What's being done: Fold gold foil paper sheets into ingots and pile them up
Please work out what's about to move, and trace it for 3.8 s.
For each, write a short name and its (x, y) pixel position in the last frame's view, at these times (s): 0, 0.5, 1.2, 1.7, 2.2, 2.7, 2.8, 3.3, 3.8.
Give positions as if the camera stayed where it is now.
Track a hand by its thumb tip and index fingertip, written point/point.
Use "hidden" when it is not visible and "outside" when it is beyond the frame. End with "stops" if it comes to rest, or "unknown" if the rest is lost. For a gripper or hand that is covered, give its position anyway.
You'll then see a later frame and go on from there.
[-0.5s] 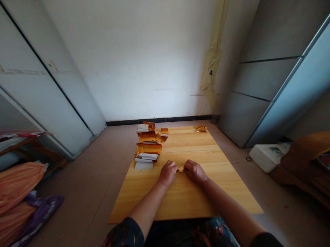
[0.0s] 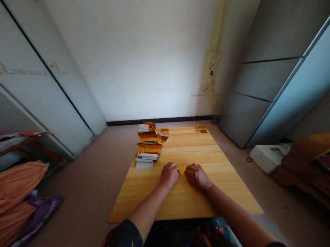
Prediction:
right hand: (186, 174)/(186, 176) (188, 167)/(185, 167) (187, 168)/(188, 171) (187, 170)/(188, 173) (188, 172)/(188, 174) (187, 173)/(187, 174) (188, 172)/(187, 174) (188, 164)/(185, 163) (184, 168)/(183, 168)

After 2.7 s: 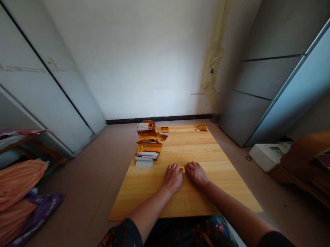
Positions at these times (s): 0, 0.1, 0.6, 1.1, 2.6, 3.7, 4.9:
folded gold foil paper ingot: (183, 169) (184, 169) (184, 169) (184, 169) (183, 170) (180, 170) (177, 165)
left hand: (181, 172)/(183, 173) (181, 172)/(183, 174) (180, 174)/(183, 173) (180, 176)/(183, 173) (179, 176)/(182, 175) (178, 177)/(181, 175) (180, 165)/(177, 169)
right hand: (187, 171)/(187, 172) (188, 171)/(187, 172) (188, 162)/(185, 162) (184, 167)/(183, 166) (188, 170)/(186, 167) (185, 171)/(186, 169) (180, 170)/(182, 167)

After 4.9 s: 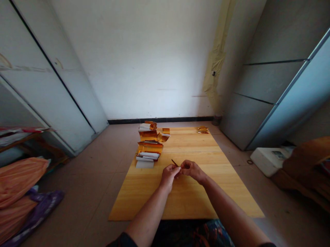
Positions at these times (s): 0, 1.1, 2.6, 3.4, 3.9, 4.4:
folded gold foil paper ingot: (177, 166) (177, 166) (177, 164) (176, 161) (179, 158) (182, 158)
left hand: (181, 167)/(178, 170) (181, 168)/(176, 169) (180, 168)/(180, 172) (177, 161)/(176, 165) (180, 159)/(180, 162) (183, 160)/(184, 163)
right hand: (181, 172)/(183, 169) (183, 173)/(181, 169) (182, 167)/(181, 169) (187, 170)/(185, 164) (190, 167)/(188, 161) (185, 163)/(184, 158)

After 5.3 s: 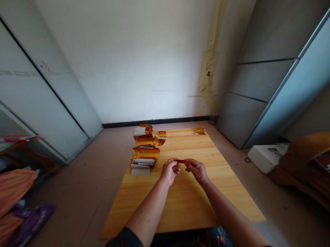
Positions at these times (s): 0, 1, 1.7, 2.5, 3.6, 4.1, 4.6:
folded gold foil paper ingot: (182, 162) (188, 155) (190, 153) (201, 135) (198, 134) stops
left hand: (177, 162)/(177, 160) (182, 159)/(187, 158) (182, 161)/(185, 155) (177, 171)/(181, 172) (174, 169)/(178, 169) unknown
right hand: (187, 164)/(184, 162) (197, 154)/(196, 151) (199, 153)/(199, 153) (206, 138)/(205, 137) (162, 159)/(159, 156) (156, 162)/(157, 162) (162, 162)/(156, 157)

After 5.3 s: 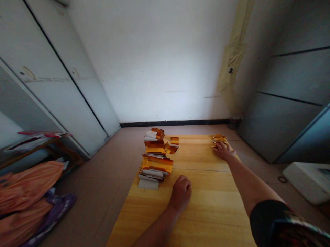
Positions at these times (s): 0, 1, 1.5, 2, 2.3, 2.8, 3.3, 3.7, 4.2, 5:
folded gold foil paper ingot: (219, 145) (199, 180) (198, 176) (201, 176) (199, 175) (199, 177) (193, 174) stops
left hand: (186, 187)/(191, 188) (199, 184)/(201, 175) (199, 183)/(201, 176) (195, 182)/(199, 176) (194, 176)/(199, 167) (194, 175)/(198, 172) (199, 176)/(189, 166) (197, 176)/(188, 165) (198, 177)/(189, 165) (200, 181)/(195, 169)
right hand: (213, 148)/(215, 144) (201, 184)/(200, 172) (200, 179)/(196, 171) (208, 181)/(204, 171) (204, 177)/(202, 175) (204, 177)/(201, 178) (202, 174)/(201, 177) (201, 175)/(200, 178) (203, 172)/(201, 176) (201, 172)/(199, 175)

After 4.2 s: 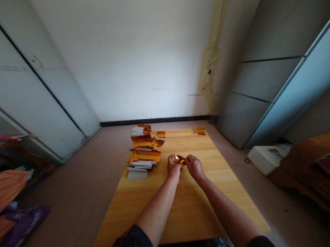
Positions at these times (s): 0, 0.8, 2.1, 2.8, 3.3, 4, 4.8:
folded gold foil paper ingot: (179, 160) (180, 160) (181, 161) (183, 160) (184, 158) (202, 142) (203, 137)
left hand: (183, 164)/(175, 155) (184, 167)/(180, 157) (179, 161)/(178, 155) (180, 160)/(177, 155) (182, 159)/(178, 153) (177, 171)/(178, 164) (177, 173)/(179, 170)
right hand: (187, 159)/(185, 162) (185, 159)/(184, 162) (186, 162)/(187, 158) (191, 163)/(193, 162) (193, 160)/(193, 160) (208, 144)/(207, 144) (208, 138)/(207, 137)

